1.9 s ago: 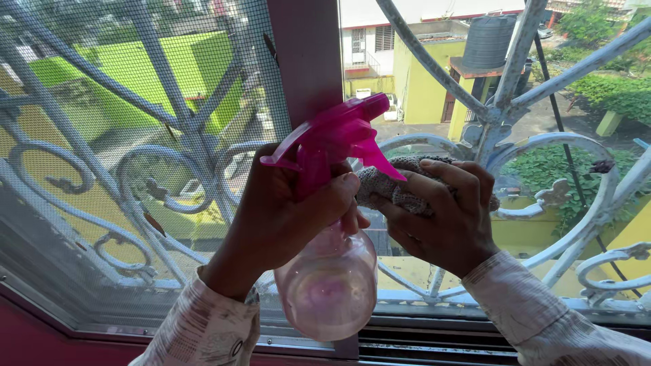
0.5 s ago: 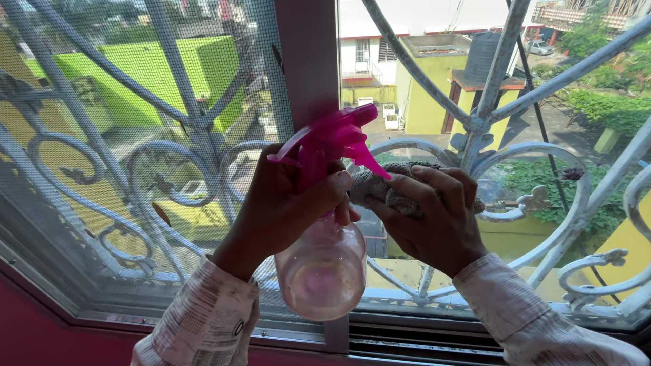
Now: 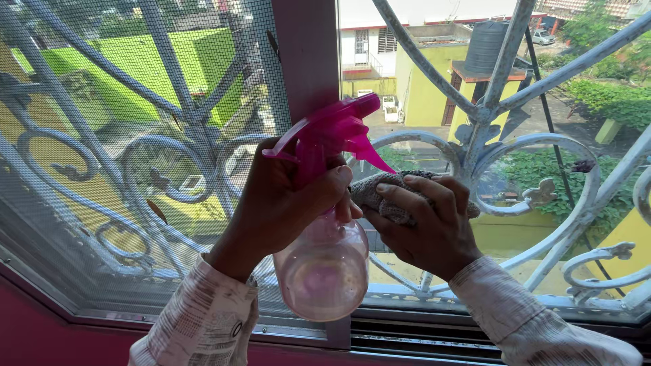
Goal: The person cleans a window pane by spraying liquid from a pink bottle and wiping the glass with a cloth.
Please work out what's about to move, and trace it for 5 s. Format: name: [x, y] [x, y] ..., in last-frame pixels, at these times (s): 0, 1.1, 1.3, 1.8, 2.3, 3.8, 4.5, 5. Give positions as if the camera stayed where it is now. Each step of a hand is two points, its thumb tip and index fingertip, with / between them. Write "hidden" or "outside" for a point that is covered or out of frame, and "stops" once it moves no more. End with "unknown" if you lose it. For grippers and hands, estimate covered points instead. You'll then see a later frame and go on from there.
pink spray bottle: [319, 216] [323, 215] [322, 215] [323, 214] [324, 216] [332, 225] [332, 222] [331, 232]
grey knitted cloth: [395, 195] [406, 195] [403, 202] [404, 206] [413, 193] [406, 203] [408, 189] [403, 207]
left hand: [343, 173]/[349, 170] [350, 176]/[358, 172] [345, 175]/[351, 171] [346, 173]/[356, 172] [347, 175]/[360, 136] [355, 189]/[363, 183] [352, 190]/[360, 186] [351, 198]/[361, 194]
right hand: [374, 216]/[368, 215] [387, 215]/[383, 216] [381, 220]/[382, 221] [386, 229]/[376, 227] [394, 213]/[385, 212] [397, 228]/[382, 222] [389, 212]/[383, 200] [378, 222]/[374, 219]

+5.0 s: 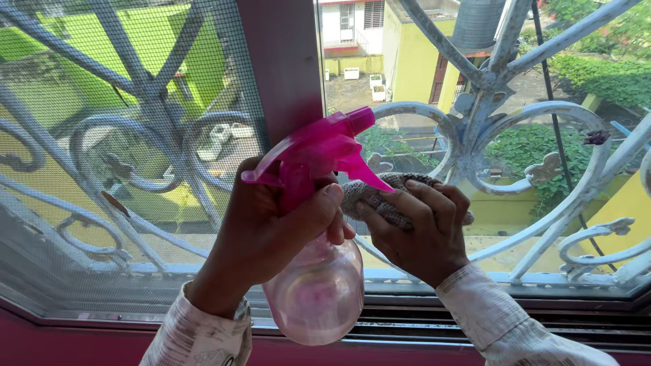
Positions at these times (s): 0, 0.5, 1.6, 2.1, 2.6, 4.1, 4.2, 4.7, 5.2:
grey knitted cloth: [392, 197] [389, 213] [384, 204] [385, 215] [401, 185] [393, 212] [392, 210] [387, 212] [386, 216]
left hand: [332, 194]/[343, 188] [329, 188]/[340, 186] [332, 195]/[343, 191] [333, 192]/[341, 188] [333, 188]/[342, 170] [335, 193]/[343, 189] [334, 191]/[341, 190] [333, 190]/[341, 191] [328, 192]/[334, 192]
right hand: [365, 215]/[360, 212] [379, 246]/[362, 232] [360, 230]/[348, 214] [363, 246]/[350, 234] [392, 216]/[385, 199] [376, 241]/[361, 229] [374, 242]/[357, 226] [367, 243]/[348, 226] [365, 242]/[348, 229]

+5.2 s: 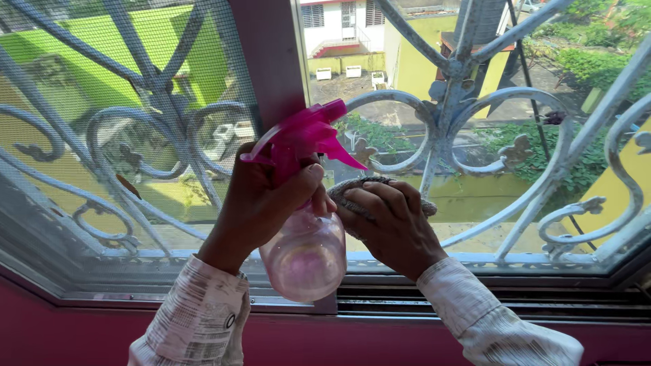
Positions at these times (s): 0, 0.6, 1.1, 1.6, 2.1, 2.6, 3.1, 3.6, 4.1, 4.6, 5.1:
grey knitted cloth: [370, 197] [375, 192] [376, 196] [376, 196] [376, 188] [374, 196] [373, 203] [377, 201] [375, 197] [374, 206] [381, 214]
left hand: [314, 171]/[319, 172] [315, 173]/[321, 169] [319, 177]/[326, 177] [321, 175]/[327, 175] [322, 175]/[326, 176] [323, 178]/[328, 171] stops
right hand: [352, 221]/[336, 208] [357, 217]/[340, 209] [356, 217]/[346, 211] [360, 222]/[340, 212] [360, 210]/[352, 195] [354, 217]/[343, 201] [354, 229]/[339, 209] [364, 222]/[352, 212] [357, 219]/[350, 202] [358, 233]/[346, 216] [366, 239]/[348, 224]

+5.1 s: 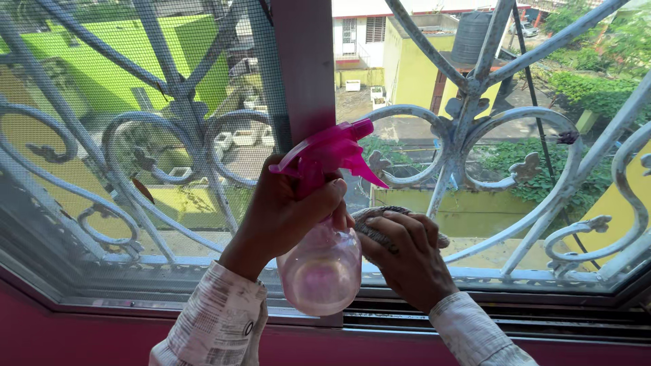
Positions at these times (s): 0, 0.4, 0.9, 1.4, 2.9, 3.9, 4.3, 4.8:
grey knitted cloth: [389, 227] [383, 205] [381, 212] [383, 222] [387, 228] [392, 217] [392, 221] [392, 225]
right hand: [372, 252]/[355, 236] [366, 225]/[359, 211] [360, 231]/[356, 218] [361, 247]/[354, 234] [363, 254]/[357, 242] [380, 239]/[367, 217] [383, 253]/[359, 223] [378, 252]/[357, 232]

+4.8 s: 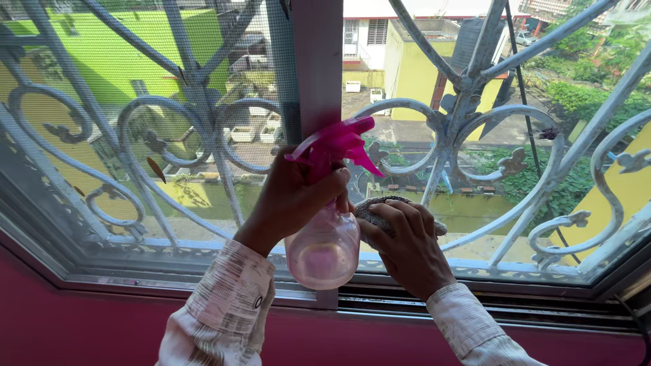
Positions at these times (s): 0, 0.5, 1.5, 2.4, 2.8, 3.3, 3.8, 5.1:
grey knitted cloth: [391, 217] [384, 206] [387, 211] [382, 207] [383, 212] [386, 200] [385, 209] [381, 214]
left hand: [344, 174]/[350, 172] [345, 181]/[349, 182] [344, 185]/[348, 186] [343, 187]/[351, 175] [345, 187]/[349, 189] stops
right hand: [376, 243]/[357, 222] [373, 236]/[353, 210] [377, 235]/[358, 219] [365, 232]/[349, 212] [365, 233]/[352, 215] [378, 221]/[369, 197] [367, 226]/[356, 201] [369, 236]/[355, 212]

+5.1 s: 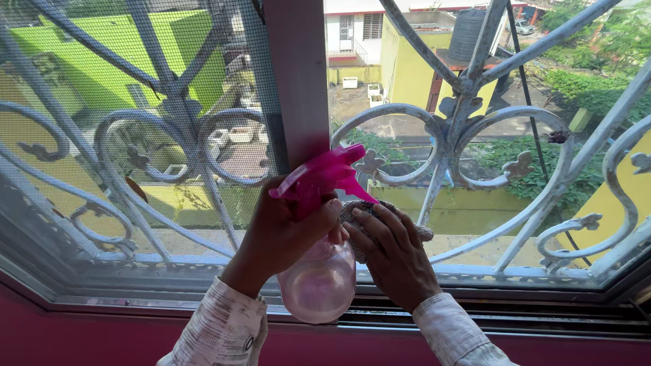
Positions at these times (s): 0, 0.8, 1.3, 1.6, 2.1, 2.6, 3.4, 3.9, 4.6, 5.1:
pink spray bottle: [315, 238] [319, 238] [317, 239] [316, 241] [318, 240] [320, 238] [320, 247] [316, 255] [318, 250] [322, 251]
grey knitted cloth: [376, 225] [377, 232] [378, 237] [376, 227] [376, 235] [380, 243] [380, 250] [376, 244] [380, 236] [382, 233]
left hand: [336, 205]/[341, 203] [341, 204]/[345, 209] [340, 207]/[342, 212] [338, 208]/[342, 212] [341, 208]/[343, 211] [342, 205]/[346, 209] [343, 211]/[347, 222] [339, 220]/[342, 232] [340, 220]/[343, 235] [332, 234]/[345, 229]
right hand: [364, 248]/[348, 225] [367, 259]/[350, 243] [372, 266]/[350, 248] [367, 253]/[347, 232] [367, 260]/[348, 237] [375, 271]/[351, 247] [370, 271]/[351, 253] [373, 264]/[353, 241] [385, 259]/[370, 239] [380, 252]/[365, 231]

